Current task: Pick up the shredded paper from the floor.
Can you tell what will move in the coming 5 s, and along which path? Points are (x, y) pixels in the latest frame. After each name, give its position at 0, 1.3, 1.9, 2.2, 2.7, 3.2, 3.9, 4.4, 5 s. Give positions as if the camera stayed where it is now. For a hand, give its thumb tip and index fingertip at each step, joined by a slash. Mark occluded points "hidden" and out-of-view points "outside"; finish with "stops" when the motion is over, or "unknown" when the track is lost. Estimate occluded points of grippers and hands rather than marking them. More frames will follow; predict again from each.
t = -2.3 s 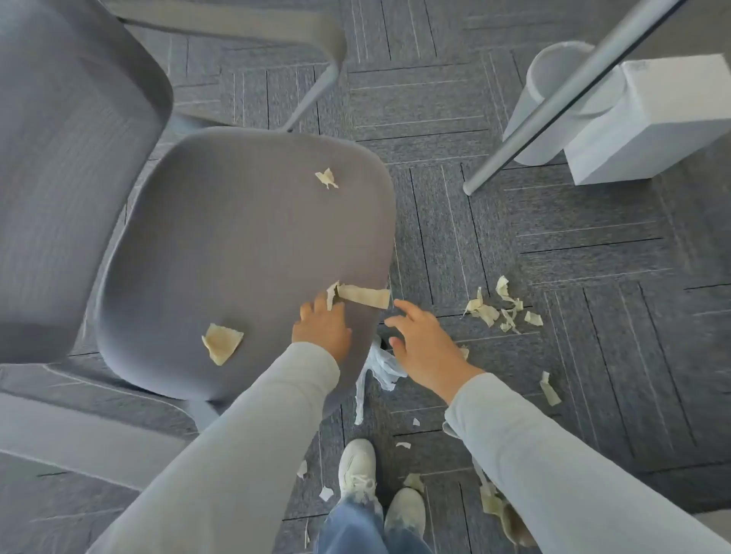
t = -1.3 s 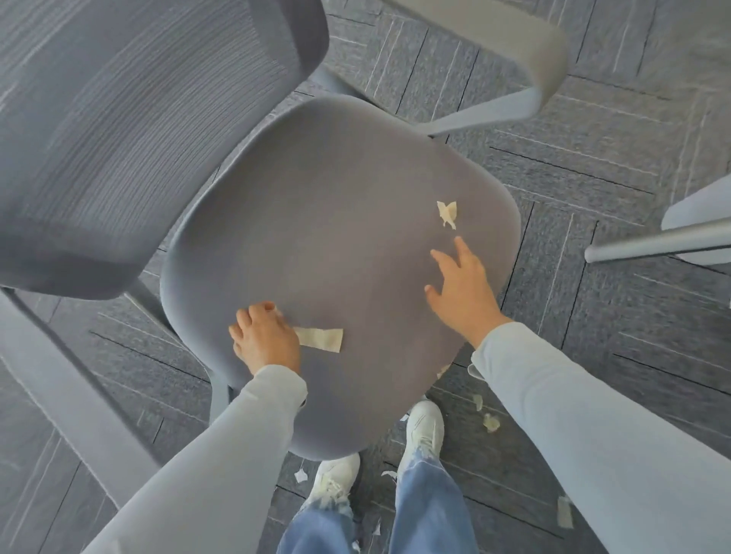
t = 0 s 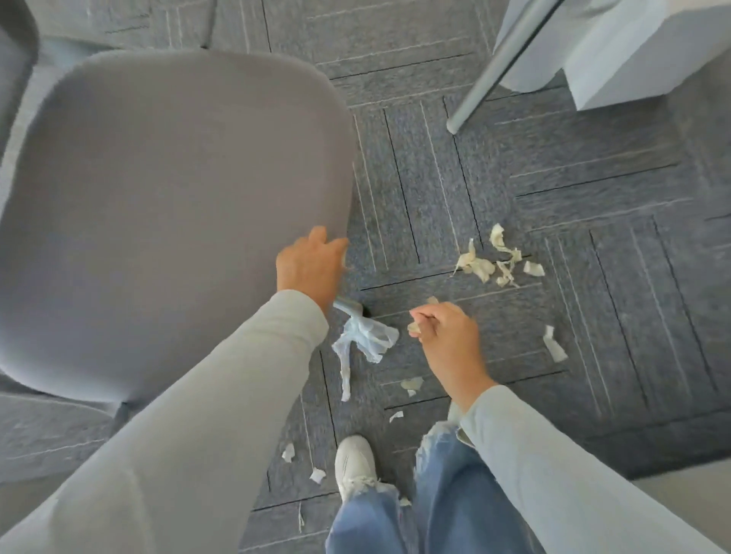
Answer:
crumpled white tissue: (365, 338) (365, 338) (368, 344) (382, 344) (397, 320) (352, 329) (467, 276) (471, 271) (465, 275)
small twisted beige paper scrap: (420, 322) (434, 304) (451, 315) (452, 314) hidden hidden hidden hidden hidden
large beige paper shred: (473, 264) (473, 264) (473, 264) (473, 264) (473, 264) (473, 264) (473, 264) (474, 262) (474, 293)
folded beige paper strip: (554, 344) (554, 344) (554, 344) (554, 344) (554, 344) (554, 344) (554, 344) (543, 327) hidden
left hand: (333, 255)/(338, 243) (393, 324)/(390, 329) (368, 337)/(374, 330) (392, 335)/(389, 335) (398, 321)/(399, 319) (356, 322)/(351, 324) (484, 288)/(478, 271) (480, 280)/(475, 265) (469, 278)/(471, 279)
right hand: (422, 315)/(412, 314) (452, 311)/(443, 305) (455, 303)/(453, 306) (455, 306)/(461, 310) (453, 311)/(450, 313) (416, 307)/(423, 318) (514, 322)/(519, 323) (551, 330)/(551, 336) (502, 273)/(505, 269)

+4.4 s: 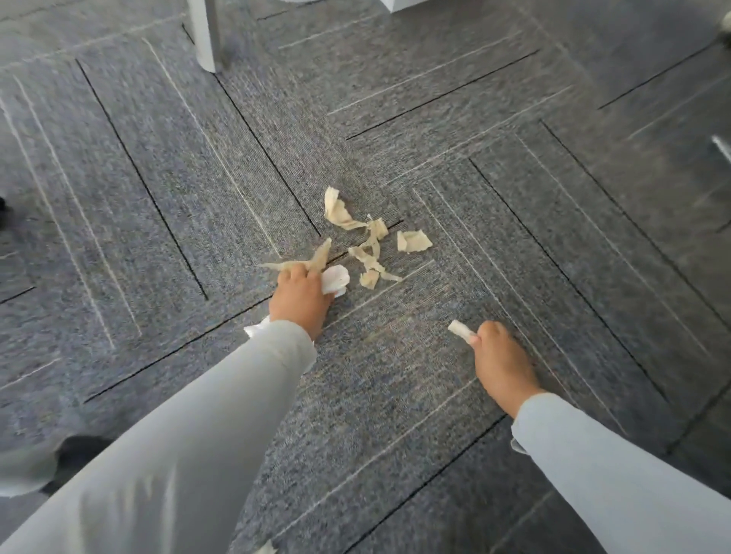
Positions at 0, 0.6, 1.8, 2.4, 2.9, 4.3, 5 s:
crumpled white tissue: (333, 280) (312, 287) (341, 271) (199, 548) outside outside outside
large beige paper shred: (306, 262) (310, 321) (325, 314) hidden hidden hidden hidden
left hand: (329, 290)/(316, 267) (291, 294)/(298, 295) (326, 279)/(336, 262) (206, 534)/outside outside outside/(315, 542) outside
right hand: (476, 332)/(480, 343) (364, 265)/(367, 257) (414, 303)/(397, 296) (374, 483)/(351, 476) outside outside outside

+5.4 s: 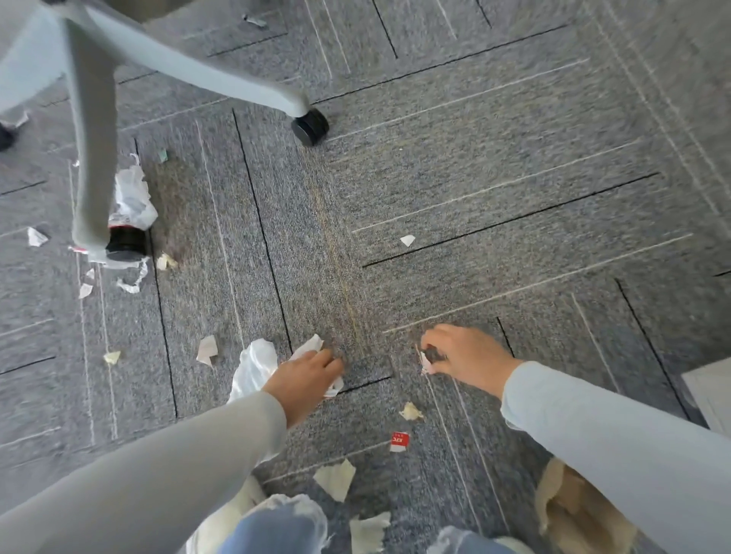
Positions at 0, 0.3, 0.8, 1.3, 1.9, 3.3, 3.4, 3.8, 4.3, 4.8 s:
crumpled white tissue: (260, 366) (259, 360) (259, 367) (263, 372) (283, 408) (258, 383) (264, 378) (252, 380) (205, 426) (195, 349)
left hand: (318, 379)/(345, 359) (324, 377)/(342, 349) (323, 388)/(336, 359) (320, 388)/(347, 366) (338, 451)/(375, 438) (260, 395)/(254, 367) (262, 391)/(259, 358) (244, 389)/(243, 365) (189, 382)/(197, 364) (187, 362)/(197, 345)
right hand: (429, 365)/(424, 348) (418, 365)/(420, 361) (416, 350)/(405, 365) (406, 420)/(405, 390) (417, 415)/(392, 416) (367, 550)/(354, 522) (377, 531)/(356, 515) (328, 424)/(318, 419) (316, 360)/(300, 361) (272, 309)/(287, 315)

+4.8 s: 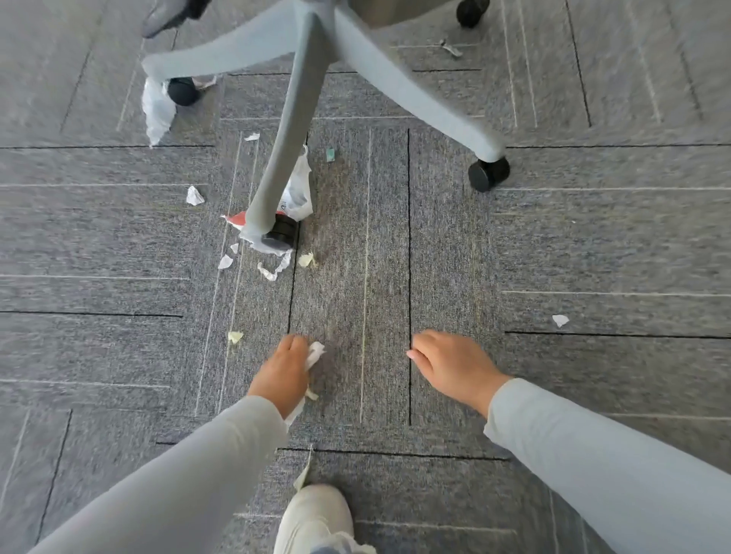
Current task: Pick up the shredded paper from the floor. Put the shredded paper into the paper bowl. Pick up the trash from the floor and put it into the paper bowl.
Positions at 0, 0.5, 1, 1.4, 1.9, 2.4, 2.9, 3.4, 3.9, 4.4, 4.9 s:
brown paper bowl: outside outside outside outside outside outside outside (603, 362) (507, 324) (493, 320) (489, 311)
crumpled white tissue: (311, 356) (256, 459) (320, 451) (557, 378) outside outside outside (576, 368) (506, 341) (488, 333) (483, 331)
left hand: (301, 367)/(312, 353) (316, 475)/(304, 435) (344, 376)/(344, 359) (523, 272)/(546, 307) outside outside outside (583, 347)/(595, 354) (490, 330)/(498, 312) (473, 320)/(475, 301) (477, 316)/(482, 306)
right hand: (410, 349)/(425, 361) (350, 362)/(369, 370) (396, 353)/(423, 366) (589, 401)/(581, 373) (728, 394)/(684, 375) outside outside (579, 384)/(591, 345) (515, 325)/(509, 313) (551, 315)/(557, 302) (490, 309)/(495, 307)

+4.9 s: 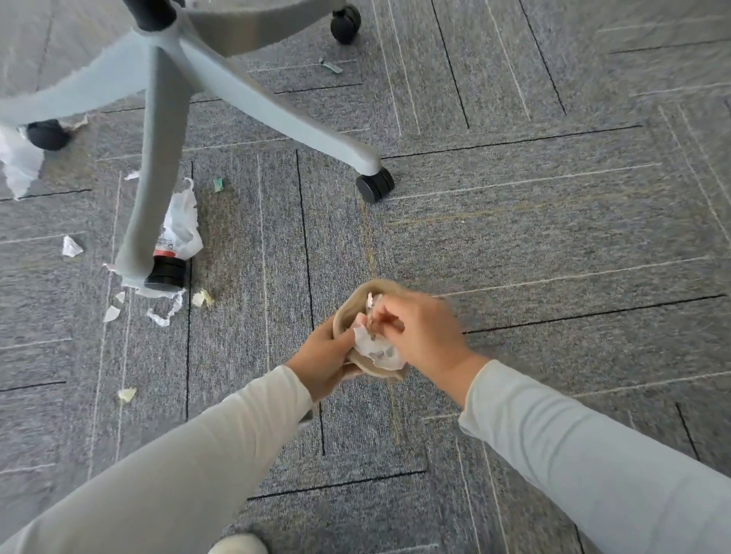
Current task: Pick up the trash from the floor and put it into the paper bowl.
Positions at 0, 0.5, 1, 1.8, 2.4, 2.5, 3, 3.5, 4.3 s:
brown paper bowl: (371, 328) (123, 426) (55, 453) (36, 372) (103, 353) (106, 353) (113, 356) (110, 366) (101, 356)
gray office chair: (162, 34) (162, 34) (162, 34) (162, 34) (162, 34) (162, 34) (162, 34) (162, 34) (193, 24)
crumpled white tissue: (377, 346) (150, 433) (72, 459) (65, 381) (120, 363) (124, 361) (138, 356) (128, 374) (122, 364)
left hand: (368, 332)/(375, 320) (141, 435)/(144, 409) (35, 468)/(24, 471) (37, 376)/(53, 369) (100, 365)/(89, 358) (100, 367)/(93, 358) (112, 352)/(122, 350) (113, 374)/(100, 368) (101, 363)/(90, 361)
right hand: (374, 324)/(377, 322) (104, 420)/(77, 402) (123, 407)/(124, 389) (37, 363)/(37, 370) (174, 297)/(177, 286) (183, 306)/(181, 293) (117, 338)/(108, 334) (103, 308)/(89, 308) (181, 242)/(183, 225)

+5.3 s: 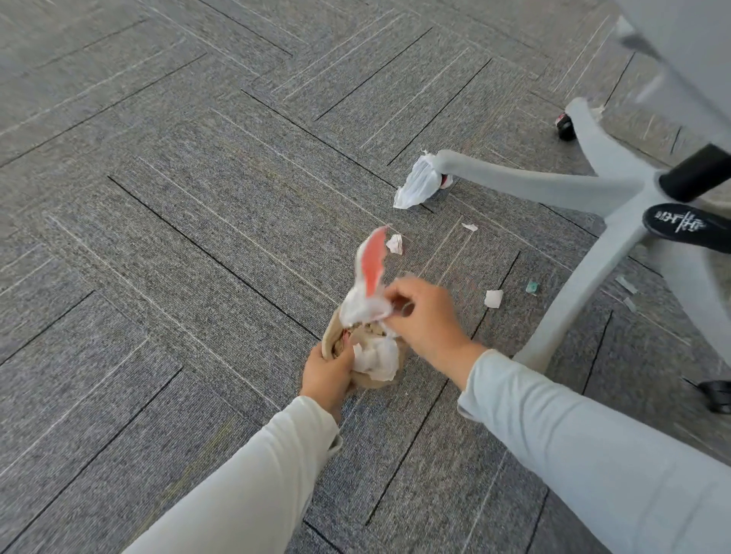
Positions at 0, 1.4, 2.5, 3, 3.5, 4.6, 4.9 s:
brown paper bowl: (360, 348) (350, 287) (359, 275) (401, 285) (399, 271) (335, 246) (330, 247)
crumpled white tissue: (376, 358) (352, 301) (365, 289) (407, 300) (405, 285) (343, 257) (339, 258)
red and white wrapper: (368, 280) (360, 256) (369, 248) (408, 254) (406, 242) (339, 216) (334, 218)
square white paper scrap: (493, 298) (493, 298) (493, 298) (493, 298) (493, 298) (398, 258) (392, 246)
small green scrap: (532, 287) (532, 287) (532, 287) (532, 287) hidden (395, 241) (400, 245)
left hand: (358, 348)/(354, 335) (336, 275)/(330, 277) (353, 265)/(351, 263) (401, 291)/(398, 280) (390, 270)/(388, 258) (328, 238)/(319, 230) (322, 241)/(317, 236)
right hand: (375, 315)/(375, 303) (406, 314)/(405, 310) (399, 309)/(398, 313) (413, 270)/(412, 264) (516, 294)/(533, 285) (394, 249)/(394, 233) (397, 248)/(397, 247)

